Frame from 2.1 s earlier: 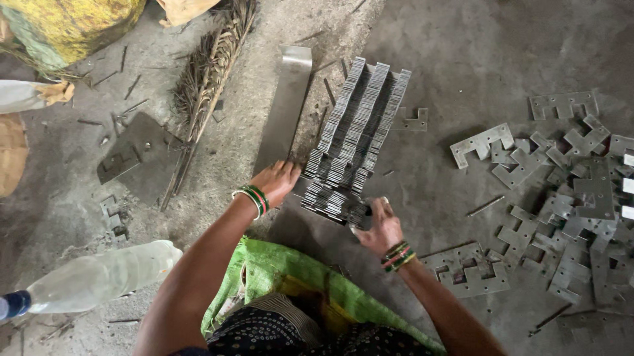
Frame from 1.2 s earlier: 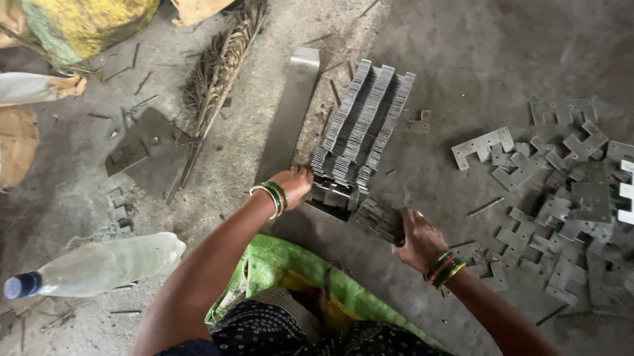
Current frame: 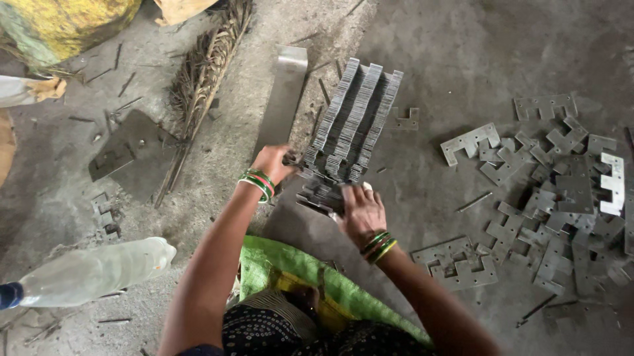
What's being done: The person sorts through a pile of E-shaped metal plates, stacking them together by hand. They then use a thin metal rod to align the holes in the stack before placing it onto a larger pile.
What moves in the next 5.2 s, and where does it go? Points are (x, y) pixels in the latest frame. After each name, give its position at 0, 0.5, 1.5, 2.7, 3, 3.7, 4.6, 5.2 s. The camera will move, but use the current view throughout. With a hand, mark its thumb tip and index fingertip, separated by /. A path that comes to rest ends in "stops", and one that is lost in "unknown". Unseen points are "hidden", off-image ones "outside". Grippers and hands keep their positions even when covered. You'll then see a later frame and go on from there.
thick bundle of E-shaped metal plates: (328, 195) (329, 188) (326, 186) (363, 199) stops
small stack of E-shaped metal plates: (456, 264) (456, 264) (456, 264) (456, 264) (456, 264) (473, 271) (412, 247) (404, 244)
left hand: (296, 169)/(297, 150) (301, 160)/(297, 149) (303, 165)/(302, 158) (384, 150)/(378, 139) (467, 268)/(459, 252) (466, 273)/(469, 246) (425, 219)/(445, 239) (428, 233)/(434, 229)
right hand: (338, 216)/(348, 186) (332, 207)/(372, 177) (316, 213)/(362, 176) (573, 222)/(592, 195) (604, 349)/(600, 322) (514, 317)/(507, 298) (491, 298)/(485, 291) (420, 169)/(427, 137)

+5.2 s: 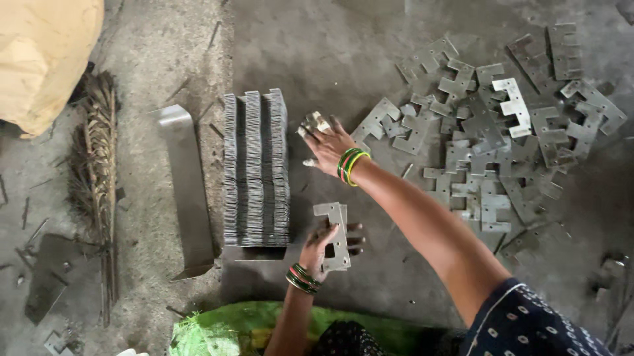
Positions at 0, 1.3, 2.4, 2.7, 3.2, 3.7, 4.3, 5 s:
small stack of E-shaped metal plates: (334, 235) (356, 224) (350, 232) (359, 229) (380, 230) (382, 229) (389, 236) (395, 235)
left hand: (334, 226)/(344, 216) (339, 218)/(347, 212) (335, 221)/(354, 212) (338, 220)/(360, 214) (371, 219)/(391, 212) (360, 217)/(387, 215) (370, 221)/(405, 222) (382, 216)/(407, 223)
right hand: (311, 164)/(304, 132) (415, 225)/(394, 207) (382, 136)/(375, 131) (413, 158)/(417, 134) (509, 138)/(511, 130) (462, 228)/(455, 196) (499, 183)/(482, 173) (455, 179)/(459, 148)

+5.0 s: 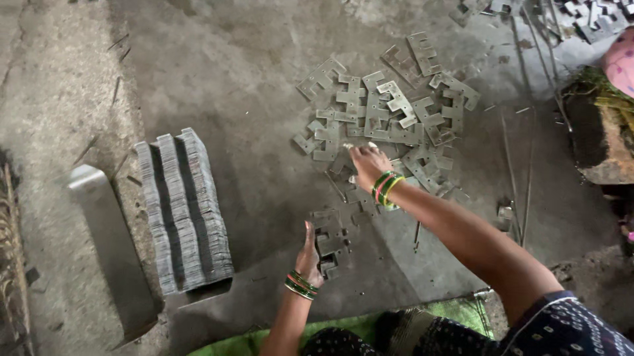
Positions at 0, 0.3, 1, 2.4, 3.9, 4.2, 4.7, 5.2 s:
small stack of E-shaped metal plates: (329, 242) (325, 242) (320, 241) (321, 243) (347, 242) (347, 243) (346, 248) (316, 235)
left hand: (305, 223)/(331, 225) (291, 222)/(328, 218) (286, 226)/(322, 221) (290, 226)/(322, 222) (319, 219)/(352, 224) (317, 217)/(350, 221) (320, 228)/(330, 222) (294, 222)/(299, 217)
right hand: (358, 177)/(354, 151) (357, 191)/(347, 177) (355, 200)/(358, 178) (372, 216)/(367, 193) (399, 198)/(407, 176) (404, 212)/(395, 200) (454, 209)/(436, 200) (399, 221)/(392, 217)

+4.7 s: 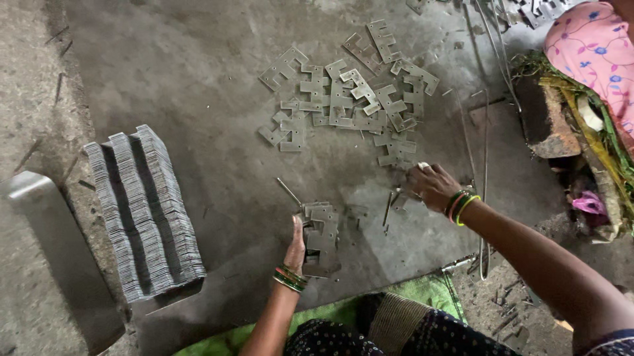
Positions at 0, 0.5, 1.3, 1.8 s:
small stack of E-shaped metal plates: (321, 239) (290, 230) (263, 238) (258, 240)
left hand: (293, 222)/(303, 214) (265, 218)/(270, 212) (249, 227)/(259, 219) (248, 228)/(256, 221)
right hand: (422, 192)/(405, 185) (371, 209)/(364, 205) (353, 218)/(335, 201) (371, 192)/(362, 176)

